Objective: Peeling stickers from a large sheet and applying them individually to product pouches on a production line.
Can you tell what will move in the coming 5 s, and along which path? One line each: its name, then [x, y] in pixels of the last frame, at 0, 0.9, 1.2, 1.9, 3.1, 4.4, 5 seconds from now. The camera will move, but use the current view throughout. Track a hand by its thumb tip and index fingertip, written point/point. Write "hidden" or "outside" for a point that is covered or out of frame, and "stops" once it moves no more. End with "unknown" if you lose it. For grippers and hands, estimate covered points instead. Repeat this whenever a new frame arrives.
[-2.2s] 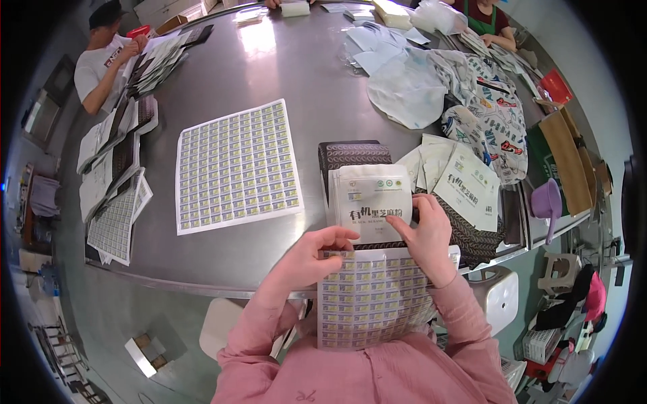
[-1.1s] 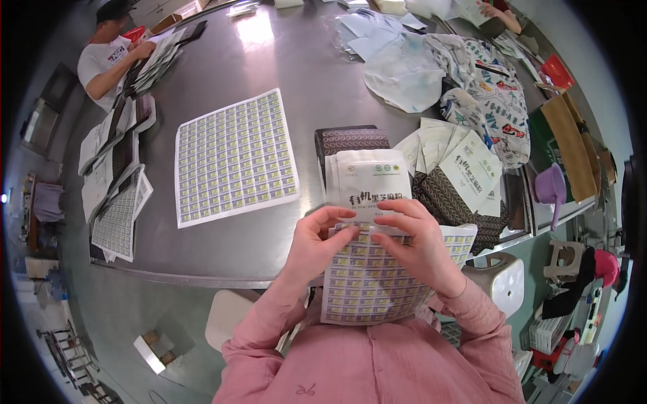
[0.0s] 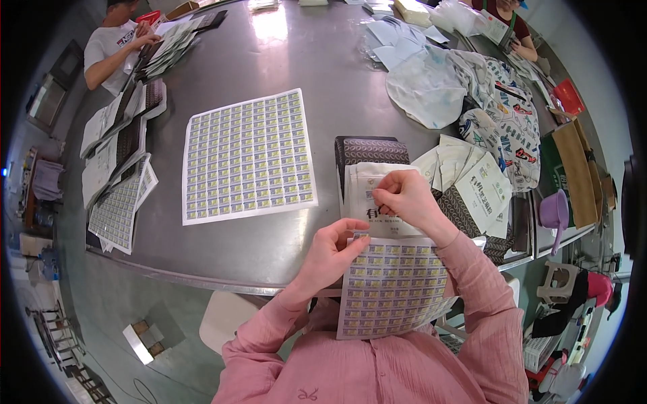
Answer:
sheet of yellow and purple stickers: [394, 286] [402, 297] [406, 292] [405, 288] [407, 289] [407, 286] [399, 287]
white and brown pouch: [386, 210] [426, 199] [471, 186] [471, 186] [471, 186] hidden hidden
small sticker: hidden hidden hidden [389, 228] [367, 196] [470, 162] [470, 162]
small sticker: hidden hidden hidden hidden hidden [382, 253] [391, 208]
left hand: [366, 239]/[368, 228] [364, 259]/[370, 248] [372, 250]/[375, 246] [360, 253]/[365, 238] [370, 253]/[375, 245] [366, 245]/[369, 254] [361, 236]/[363, 253]
right hand: [374, 192]/[377, 195] [449, 212]/[455, 216] [441, 228]/[454, 203] [397, 234]/[399, 226] [375, 199]/[397, 185] [391, 263]/[395, 238] [401, 202]/[400, 204]

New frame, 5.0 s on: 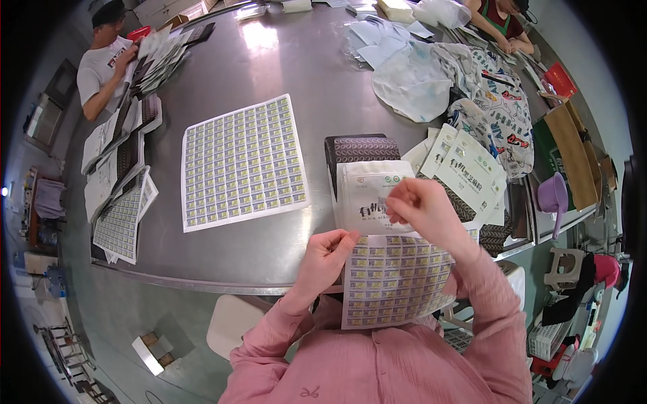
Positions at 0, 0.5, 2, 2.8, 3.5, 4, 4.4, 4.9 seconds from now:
sheet of yellow and purple stickers: [396, 280] [397, 279] [398, 279] [398, 282] [396, 286] [385, 292] [382, 291] [384, 303]
small sticker: [382, 201] [362, 193] [457, 160] hidden hidden hidden hidden hidden
small sticker: hidden hidden [371, 242] [357, 197] [365, 196] stops
left hand: [355, 231]/[359, 249] [357, 233]/[358, 251] [360, 243]/[365, 245] [362, 248]/[368, 243] [371, 258]/[372, 245] [354, 270]/[357, 259] [336, 264]/[339, 257] [367, 276]/[375, 254]
right hand: [391, 195]/[391, 197] [365, 191]/[369, 195] [376, 243]/[376, 236] [362, 195]/[367, 202] [401, 219]/[428, 210] [432, 273]/[441, 236] [441, 279]/[450, 262] [408, 261]/[426, 230]

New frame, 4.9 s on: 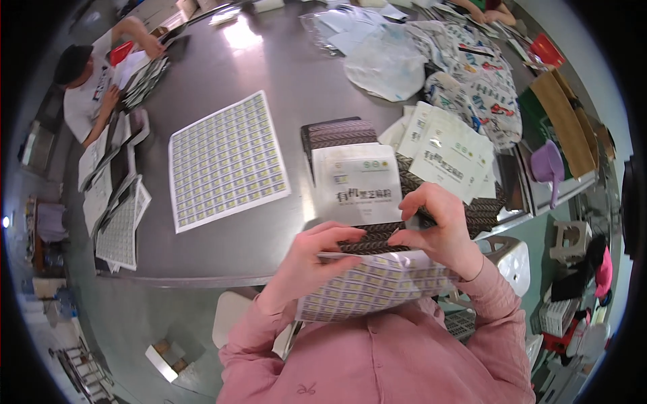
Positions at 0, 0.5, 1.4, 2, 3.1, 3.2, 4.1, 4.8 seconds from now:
white and brown pouch: [363, 197] [363, 197] [372, 196] [457, 167] stops
small sticker: [340, 179] [340, 179] [347, 175] [435, 152] hidden hidden hidden hidden
small sticker: hidden hidden [365, 231] [374, 228] [343, 182] [344, 182] [337, 182] [335, 182]
left hand: [350, 259]/[356, 236] [355, 276]/[370, 255] [346, 272]/[362, 239] [355, 267]/[369, 238] [355, 264]/[364, 239] [355, 263]/[363, 240] [345, 275]/[355, 264] [340, 263]/[348, 251]
right hand: [390, 240]/[403, 206] [367, 250]/[359, 188] [394, 198]/[413, 203] [384, 227]/[390, 226] [348, 178]/[353, 185] [348, 179]/[353, 185] [379, 206]/[403, 192] [383, 212]/[401, 189]

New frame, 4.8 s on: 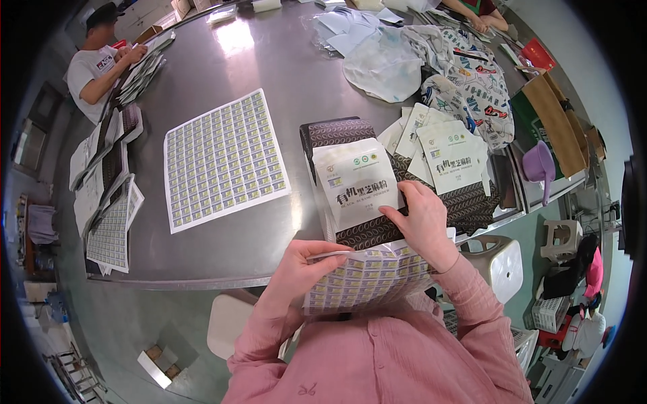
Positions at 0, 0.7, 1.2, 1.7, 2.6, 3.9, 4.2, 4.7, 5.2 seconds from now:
sheet of yellow and purple stickers: [372, 280] [383, 281] [383, 279] [369, 283] [383, 271] [378, 276] [382, 275] [372, 271] [368, 276]
white and brown pouch: [363, 194] [362, 197] [373, 175] [454, 154] [454, 154] [454, 154] [454, 154] hidden hidden
white and brown pouch: hidden hidden hidden [361, 192] [361, 192] [375, 193] [400, 177] [443, 149] [443, 149]
small sticker: [335, 181] [328, 187] [343, 162] [435, 135] [435, 135] [435, 135] hidden hidden hidden
small sticker: hidden hidden hidden hidden [353, 180] [351, 177] [383, 157] [436, 124] [436, 124]
left hand: [342, 261]/[349, 249] [345, 266]/[347, 262] [342, 268]/[345, 262] [349, 266]/[355, 260] [354, 250]/[362, 247] [353, 257]/[361, 248] [355, 263]/[361, 255] [342, 258]/[351, 249] [324, 266]/[332, 245]
right hand: [383, 210]/[400, 187] [398, 183]/[399, 187] [414, 181]/[414, 179] [388, 251]/[393, 235] [359, 179]/[362, 184] [384, 198]/[409, 174] [424, 180]/[438, 182] [395, 276]/[394, 227] [430, 256]/[433, 243]

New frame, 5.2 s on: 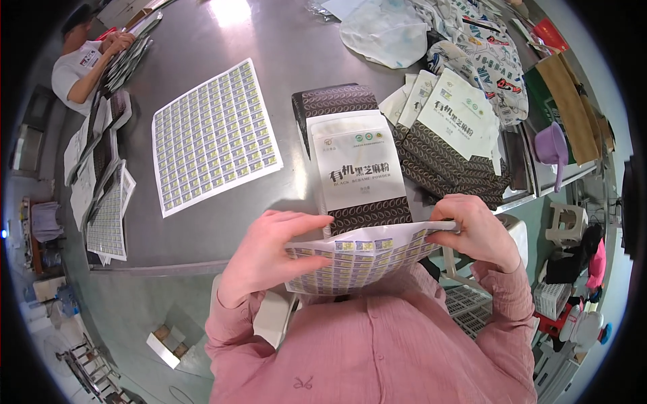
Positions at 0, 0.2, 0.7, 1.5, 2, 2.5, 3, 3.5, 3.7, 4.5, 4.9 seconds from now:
sheet of yellow and purple stickers: [366, 261] [366, 257] [366, 261] [375, 254] [374, 253] [374, 253] [373, 259] [383, 256] [370, 256] [376, 251] [374, 250]
white and brown pouch: [360, 175] [360, 175] [360, 175] [360, 175] [360, 175] [360, 175] [366, 174] [454, 127] [453, 122] stops
small sticker: hidden hidden hidden [370, 153] [338, 160] [337, 162] [343, 157] [442, 97] stops
left hand: [319, 249]/[328, 226] [328, 253]/[333, 240] [334, 248]/[334, 243] [342, 244]/[345, 237] [347, 243]/[348, 237] [347, 242]/[347, 237] [346, 243]/[347, 238] [344, 246]/[348, 239] [345, 241]/[350, 235] [345, 235]/[348, 233] [346, 235]/[348, 235]
right hand: [434, 241]/[438, 226] [435, 239]/[439, 226] [411, 231]/[407, 195] [374, 153]/[376, 157] [336, 158]/[346, 161] [333, 163]/[352, 156] [382, 183]/[412, 165] [471, 149]/[479, 136] [395, 227]/[395, 205] [353, 156]/[358, 161] [345, 158]/[350, 165]

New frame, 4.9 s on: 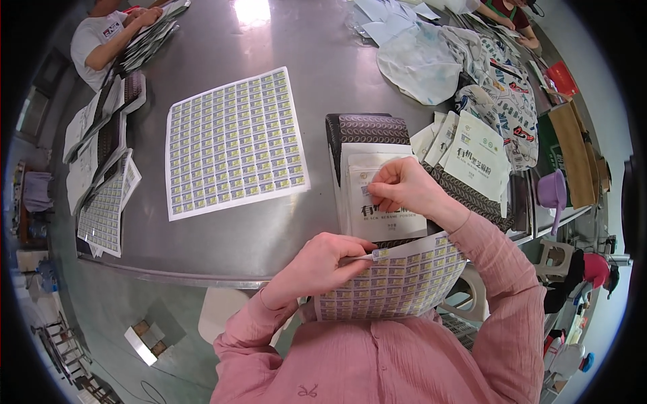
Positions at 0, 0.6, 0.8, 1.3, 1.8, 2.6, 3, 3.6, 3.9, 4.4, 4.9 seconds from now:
white and brown pouch: [387, 209] [387, 209] [387, 209] [387, 209] [387, 208] [477, 171] [477, 171] [477, 171] [477, 171] [477, 171] hidden
white and brown pouch: hidden hidden hidden hidden hidden [388, 209] [388, 209] [388, 209] [388, 209] [389, 209] [491, 168]
small sticker: [366, 190] [367, 191] [367, 190] [363, 190] [366, 186] [472, 147] [472, 147] [472, 147] [472, 147] [472, 147] hidden
small sticker: hidden hidden hidden hidden hidden [386, 257] [373, 192] [365, 191] [370, 189] [368, 188] [490, 141]
left hand: [366, 263]/[365, 262] [365, 263]/[365, 260] [365, 262]/[366, 260] [366, 264]/[366, 259] [363, 274]/[365, 266] [367, 265]/[371, 259] [368, 261]/[369, 258] [369, 260]/[370, 258] [367, 262]/[369, 259] [366, 273]/[370, 264] [340, 265]/[347, 252]
right hand: [371, 187]/[373, 194] [371, 187]/[374, 194] [369, 185]/[372, 193] [364, 189]/[375, 193] [402, 223]/[430, 210] [395, 261]/[398, 247] [379, 191]/[380, 196] [369, 189]/[372, 195] [382, 190]/[408, 180] [412, 214]/[433, 209] [451, 259]/[454, 220]

